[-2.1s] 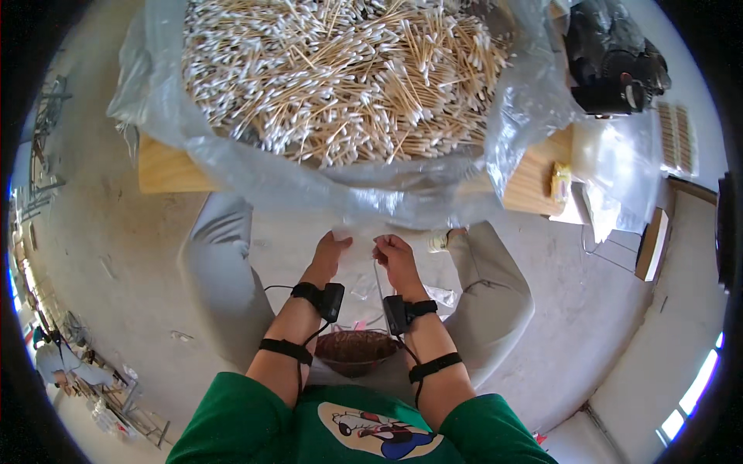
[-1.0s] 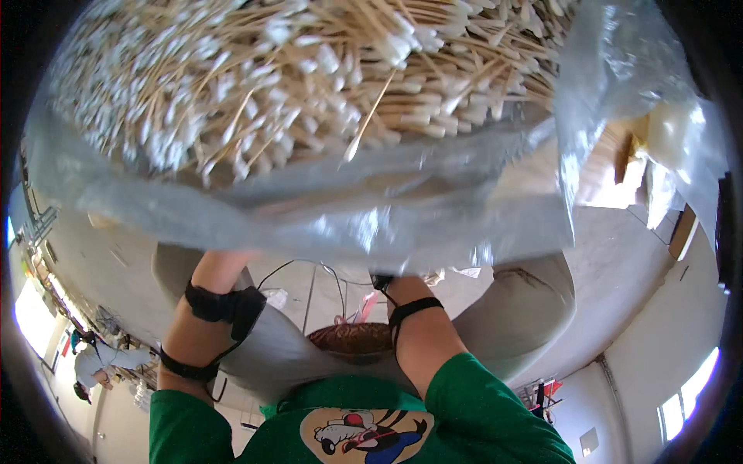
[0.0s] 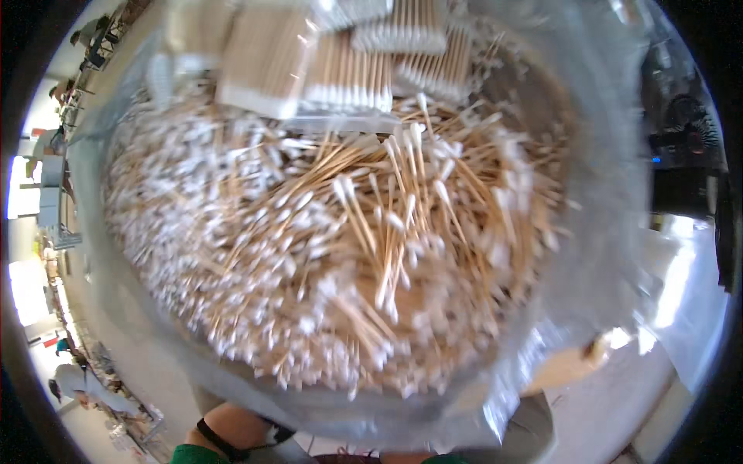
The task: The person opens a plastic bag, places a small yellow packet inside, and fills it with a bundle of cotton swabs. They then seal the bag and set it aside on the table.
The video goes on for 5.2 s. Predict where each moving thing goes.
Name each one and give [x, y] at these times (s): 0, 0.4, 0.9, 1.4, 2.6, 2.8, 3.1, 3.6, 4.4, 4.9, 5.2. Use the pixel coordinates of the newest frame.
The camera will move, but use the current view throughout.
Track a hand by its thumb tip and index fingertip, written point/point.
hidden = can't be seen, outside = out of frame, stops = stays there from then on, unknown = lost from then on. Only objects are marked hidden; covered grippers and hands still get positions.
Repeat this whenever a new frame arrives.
stack of small clear plastic bags: hidden [389, 364] [370, 463] [394, 462] hidden hidden [711, 292] [689, 272] [611, 217] [646, 251] hidden
large clear zip bag of small bags: [668, 267] [668, 267] [668, 267] [668, 267] [689, 251] [659, 252] [651, 246] [655, 262] [681, 255] [682, 258] [689, 251]
left hand: [306, 342]/[304, 328] [364, 384]/[366, 365] [350, 457]/[374, 428] outside/[377, 459] unknown
right hand: [389, 330]/[393, 325] [433, 362]/[443, 350] outside [393, 460]/[407, 442] unknown

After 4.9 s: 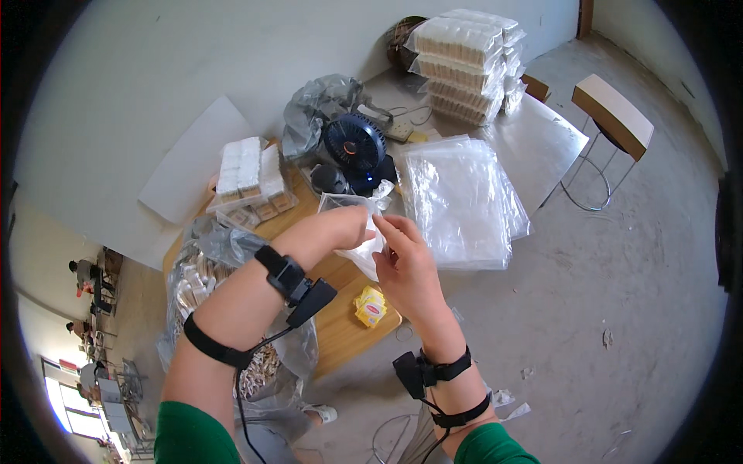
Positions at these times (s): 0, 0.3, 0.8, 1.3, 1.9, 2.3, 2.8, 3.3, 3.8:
large clear zip bag of small bags: [354, 234] [348, 228] [376, 238] stops
left hand: [367, 240]/[362, 233] [373, 258]/[379, 252] [256, 304]/[246, 289] [240, 351]/[224, 341] [245, 353]/[230, 340] stops
right hand: [381, 255]/[376, 218] [380, 254]/[373, 219] [398, 249]/[398, 223] [273, 370]/[259, 354] [276, 294]/[268, 273] [273, 322]/[264, 301] [285, 275]/[271, 248] [263, 239]/[259, 221] [279, 308]/[262, 276]

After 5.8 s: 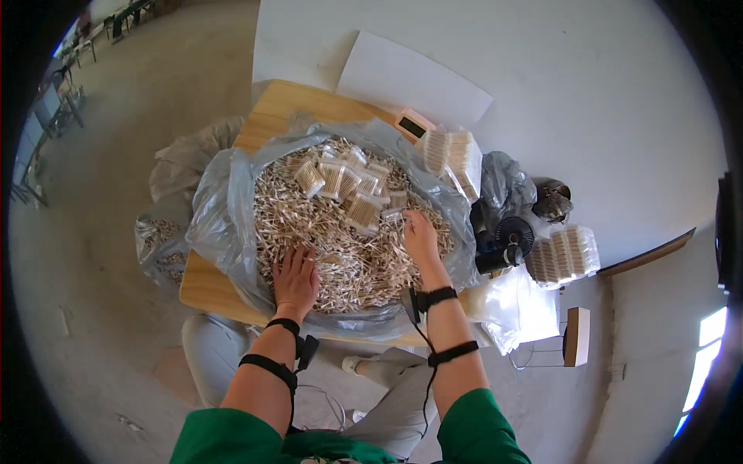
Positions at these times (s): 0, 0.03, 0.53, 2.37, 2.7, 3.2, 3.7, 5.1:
small clear plastic bag: [394, 216] [394, 215] [418, 212] [370, 299] [368, 307] [367, 302] [369, 311] [354, 282]
bundle of cotton swabs: [395, 220] [395, 219] [420, 213] [368, 308] [367, 319] [365, 319] [368, 318] [358, 288]
left hand: [313, 269]/[311, 249] [313, 269]/[310, 249] [312, 270]/[310, 250] [370, 285]/[370, 299] [366, 300]/[368, 308] [372, 312]/[360, 312] [364, 311]/[355, 309] [343, 272]/[334, 273]
right hand: [407, 231]/[405, 216] [406, 226]/[404, 212] [431, 218]/[432, 216] [383, 307]/[383, 300] [383, 320]/[385, 311] [376, 315]/[380, 308] [379, 308]/[381, 300] [376, 273]/[373, 267]

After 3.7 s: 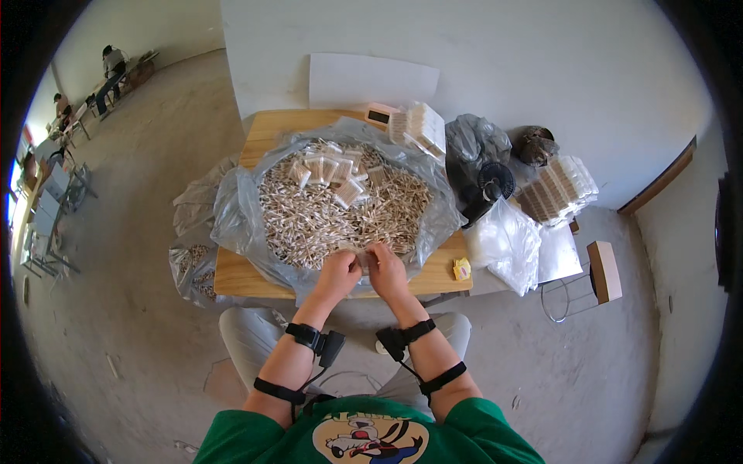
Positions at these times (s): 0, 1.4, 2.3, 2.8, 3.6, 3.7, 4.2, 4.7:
small clear plastic bag: [363, 261] [349, 243] [346, 254] [348, 256] [355, 258] [355, 259] [345, 252] [341, 248]
bundle of cotton swabs: [363, 266] [352, 245] [359, 254] [359, 257] [360, 257] [359, 259] [368, 250] [366, 249]
left hand: [359, 261]/[352, 261] [338, 236]/[332, 240] [315, 231]/[323, 241] [336, 238]/[332, 247] [343, 242]/[338, 246] [346, 245]/[342, 249] [324, 239]/[320, 247] [322, 235]/[319, 235]
right hand: [372, 256]/[371, 249] [363, 229]/[362, 227] [364, 246]/[366, 244] [365, 248]/[368, 246] [370, 243]/[367, 246] [370, 244]/[367, 251] [379, 236]/[380, 248] [362, 243]/[356, 247]

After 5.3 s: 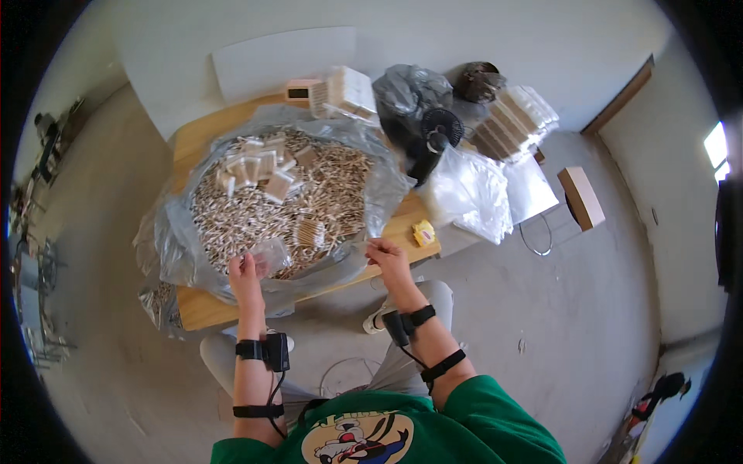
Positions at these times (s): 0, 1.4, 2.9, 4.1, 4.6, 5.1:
small clear plastic bag: [269, 256] [406, 211] stops
stack of yellow packets: [423, 233] [421, 233] [433, 245] [415, 233] stops
left hand: [248, 254]/[250, 257] [397, 224]/[388, 207] [424, 249]/[428, 236] [406, 244]/[406, 228] stops
right hand: [366, 248]/[365, 243] [422, 238]/[429, 224] [429, 251]/[436, 245] [417, 242]/[419, 227] [418, 240]/[422, 220] [413, 242]/[413, 218]

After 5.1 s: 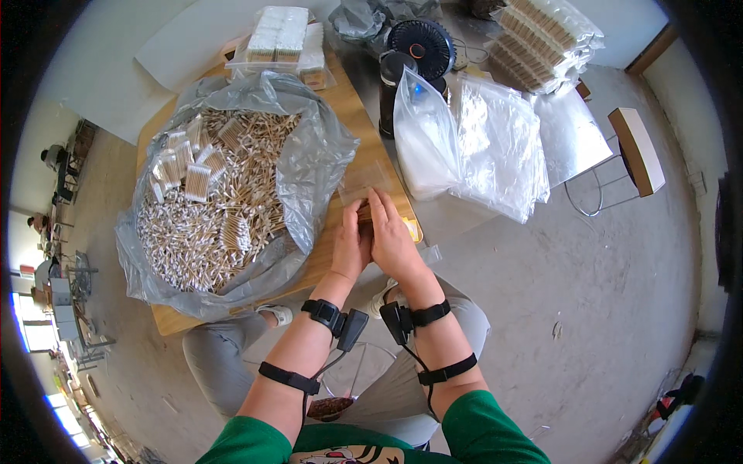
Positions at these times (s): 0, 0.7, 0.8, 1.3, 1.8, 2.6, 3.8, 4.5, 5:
stack of yellow packets: [366, 212] [368, 213] [367, 213] [368, 213] [368, 213] [371, 213] [371, 214] [374, 211] [384, 208]
right hand: [378, 226]/[373, 192] [401, 238]/[410, 212] [403, 241]/[412, 215] [404, 241]/[410, 223] [412, 243]/[420, 232] [384, 221]/[387, 204] [379, 230]/[378, 201] [386, 216]/[386, 206] [392, 207]/[394, 197]

